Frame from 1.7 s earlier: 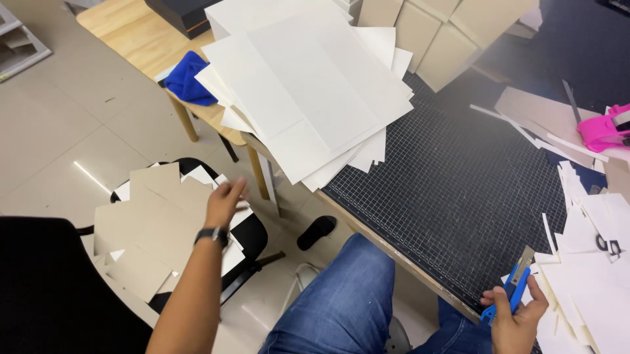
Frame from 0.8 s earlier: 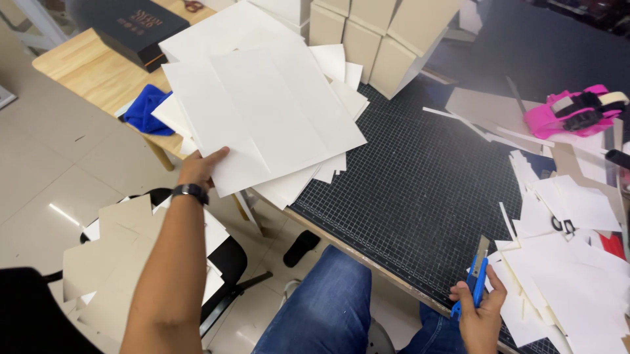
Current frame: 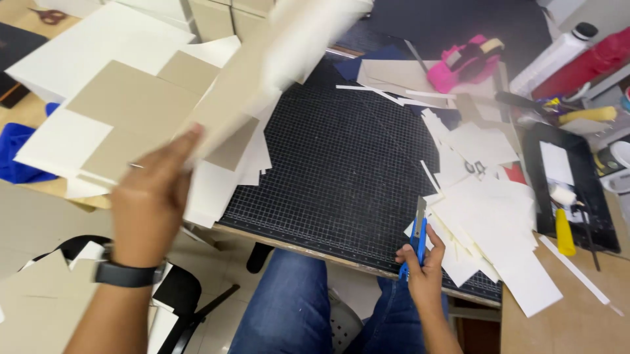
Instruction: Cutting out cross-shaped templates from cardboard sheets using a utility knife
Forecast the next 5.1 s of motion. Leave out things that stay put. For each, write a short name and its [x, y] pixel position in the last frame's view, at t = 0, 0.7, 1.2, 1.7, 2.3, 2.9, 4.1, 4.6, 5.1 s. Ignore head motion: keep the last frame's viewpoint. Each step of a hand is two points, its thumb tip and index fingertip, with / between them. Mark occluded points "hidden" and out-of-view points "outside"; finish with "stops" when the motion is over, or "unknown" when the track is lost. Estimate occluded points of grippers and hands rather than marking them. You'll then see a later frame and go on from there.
blue utility knife: [416, 237] [406, 226] [367, 199] [365, 200] [363, 201] [370, 234] [361, 232] [346, 222] [337, 214]
white sheet with cardboard cross: [261, 74] [313, 152] [312, 154] [314, 152] [314, 152] [314, 153] [341, 157] stops
left hand: [184, 168]/[197, 133] [309, 225]/[317, 210] [343, 192]/[342, 181] [345, 193]/[344, 181] [347, 195]/[344, 181] [346, 195]/[342, 181] [313, 196]/[317, 184] stops
right hand: [409, 247]/[429, 226] [397, 236]/[411, 211] [363, 212]/[367, 190] [362, 212]/[364, 192] [363, 213]/[362, 195] [371, 253]/[369, 230] [358, 247]/[365, 220] [345, 226]/[344, 205] [336, 227]/[337, 199]

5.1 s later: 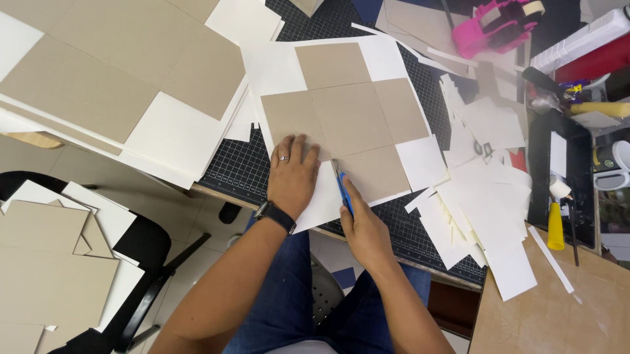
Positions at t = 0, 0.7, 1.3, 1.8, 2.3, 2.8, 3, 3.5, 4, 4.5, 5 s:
blue utility knife: [345, 193] [340, 190] [342, 193] [350, 215] [356, 230] [367, 252] [390, 236] [420, 186] [405, 179] [390, 196] [387, 196]
white sheet with cardboard cross: [351, 118] [348, 119] [350, 120] [351, 120] [351, 121] [352, 118] [348, 119] [345, 131] [355, 126] [349, 125] [346, 128]
left hand: [317, 163]/[316, 149] [317, 164]/[316, 150] [320, 164]/[316, 150] [320, 163]/[316, 150] [320, 163]/[316, 149] [320, 163]/[314, 148] [310, 126]/[301, 109] [299, 169]/[288, 147] [341, 215]/[336, 194] [368, 196]/[370, 181] [369, 199]/[368, 183]
right hand: [343, 208]/[346, 175] [341, 210]/[342, 179] [347, 213]/[344, 184] [354, 237]/[352, 205] [361, 254]/[357, 221] [367, 276]/[367, 240] [387, 241]/[398, 215] [419, 188]/[439, 173] [399, 184]/[412, 162] [388, 212]/[395, 185] [388, 211]/[388, 188]

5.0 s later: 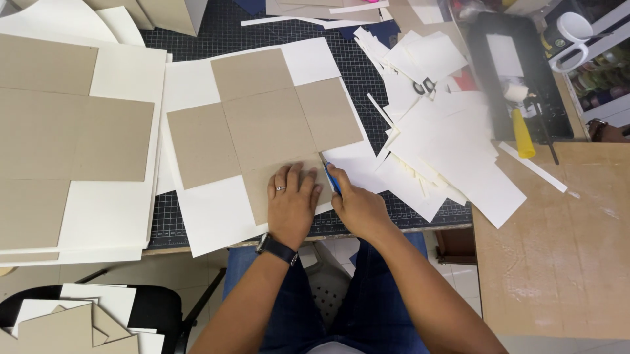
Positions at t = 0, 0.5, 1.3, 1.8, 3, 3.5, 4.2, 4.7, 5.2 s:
blue utility knife: [332, 179] [343, 205] [371, 211] [403, 198] [356, 122] [352, 123] [360, 148] [366, 175] [373, 202]
white sheet with cardboard cross: [268, 130] [268, 129] [270, 130] [269, 131] [257, 148] stops
white square paper offcut: hidden hidden [353, 173] [383, 163] [382, 184] stops
thin white paper strip: hidden hidden hidden hidden hidden hidden hidden [348, 130] [368, 136]
left hand: [321, 187]/[315, 172] [319, 187]/[313, 172] [315, 185]/[312, 171] [329, 182]/[331, 172] [336, 135]/[332, 120] stops
right hand: [338, 194]/[331, 170] [349, 227]/[341, 201] [372, 234]/[368, 205] [403, 217]/[403, 188] [354, 136]/[353, 111] [353, 135]/[350, 115] [362, 163]/[358, 144] [370, 193]/[365, 170] [375, 218]/[371, 193]

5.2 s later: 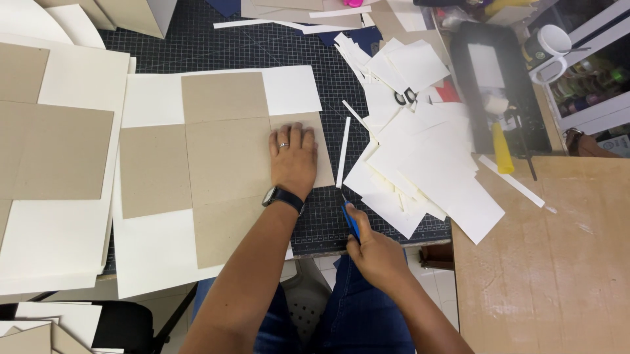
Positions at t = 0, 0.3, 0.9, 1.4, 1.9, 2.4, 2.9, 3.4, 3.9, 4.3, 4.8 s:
blue utility knife: [350, 219] [377, 209] [377, 209] [280, 214] [274, 208] [271, 207] [273, 205] [290, 230] [307, 249] [325, 259] [349, 192]
white sheet with cardboard cross: [230, 160] [231, 158] [253, 140] [271, 128] [266, 126] [266, 126] [264, 127] [266, 126] [267, 128] [270, 129] [264, 137]
left hand: [315, 145]/[310, 131] [289, 174]/[284, 160] [286, 222]/[283, 205] [248, 180]/[244, 167] [248, 180]/[243, 168] [248, 181]/[243, 168] [249, 179]/[243, 167] [249, 178]/[243, 167] [248, 178]/[241, 167] [239, 163]/[231, 156] [215, 151]/[196, 136]
right hand: [352, 237]/[349, 209] [371, 229]/[370, 198] [368, 219]/[377, 187] [282, 233]/[280, 196] [277, 228]/[272, 193] [278, 228]/[271, 194] [285, 227]/[276, 197] [299, 253]/[290, 221] [318, 277]/[308, 241] [328, 278]/[327, 237] [350, 193]/[367, 172]

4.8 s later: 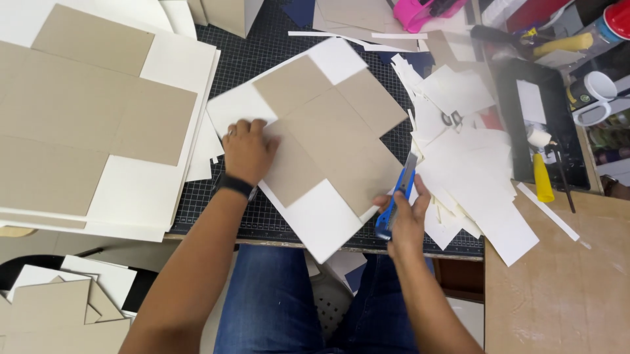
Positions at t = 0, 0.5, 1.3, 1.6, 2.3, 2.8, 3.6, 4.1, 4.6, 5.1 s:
blue utility knife: [399, 195] [394, 128] [364, 181] [361, 178] [368, 206] [374, 235] [439, 215] [432, 172] [397, 124] [395, 122]
white sheet with cardboard cross: [327, 135] [314, 121] [309, 123] [308, 123] [308, 122] [309, 121] [312, 127] [303, 130] stops
white square paper offcut: hidden hidden hidden hidden hidden [381, 180] [420, 172] [429, 171] stops
left hand: [277, 142]/[263, 127] [296, 194]/[285, 174] [343, 178]/[342, 163] [345, 179]/[343, 162] [346, 179]/[341, 163] [345, 178]/[342, 163] [349, 198]/[349, 188] [368, 140]/[372, 126] [372, 134]/[370, 123] [374, 134]/[370, 124]
right hand: [401, 195]/[417, 180] [395, 126]/[406, 104] [363, 196]/[363, 170] [362, 193]/[361, 171] [371, 224]/[367, 203] [375, 257]/[372, 230] [439, 230]/[440, 206] [426, 188]/[431, 161] [397, 133]/[398, 109] [396, 136]/[393, 116]

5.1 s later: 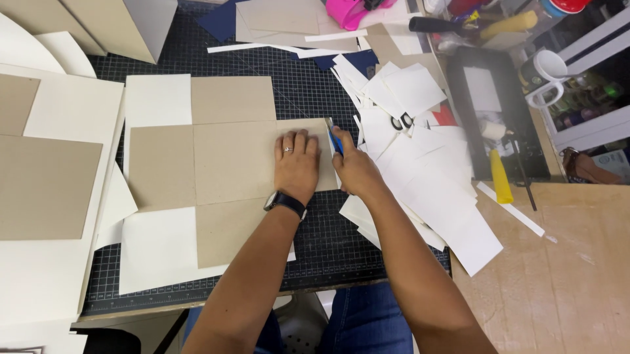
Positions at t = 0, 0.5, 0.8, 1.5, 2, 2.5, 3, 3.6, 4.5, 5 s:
blue utility knife: [336, 143] [342, 174] [345, 196] [352, 229] [356, 212] [345, 237] [265, 238] [258, 231] [275, 261] [290, 287]
white sheet with cardboard cross: [234, 161] [236, 162] [237, 162] [238, 163] [237, 168] [263, 158] [261, 152] stops
left hand: [319, 154]/[315, 142] [319, 153]/[314, 141] [319, 153]/[314, 141] [320, 152]/[315, 142] [232, 253]/[220, 235] [306, 252]/[303, 235] [240, 212]/[234, 194] stops
right hand: [338, 158]/[333, 135] [341, 192]/[338, 166] [347, 214]/[344, 188] [352, 245]/[350, 216] [356, 227]/[357, 197] [338, 254]/[344, 215] [266, 258]/[264, 221] [264, 254]/[261, 220] [283, 284]/[278, 252] [296, 314]/[291, 277]

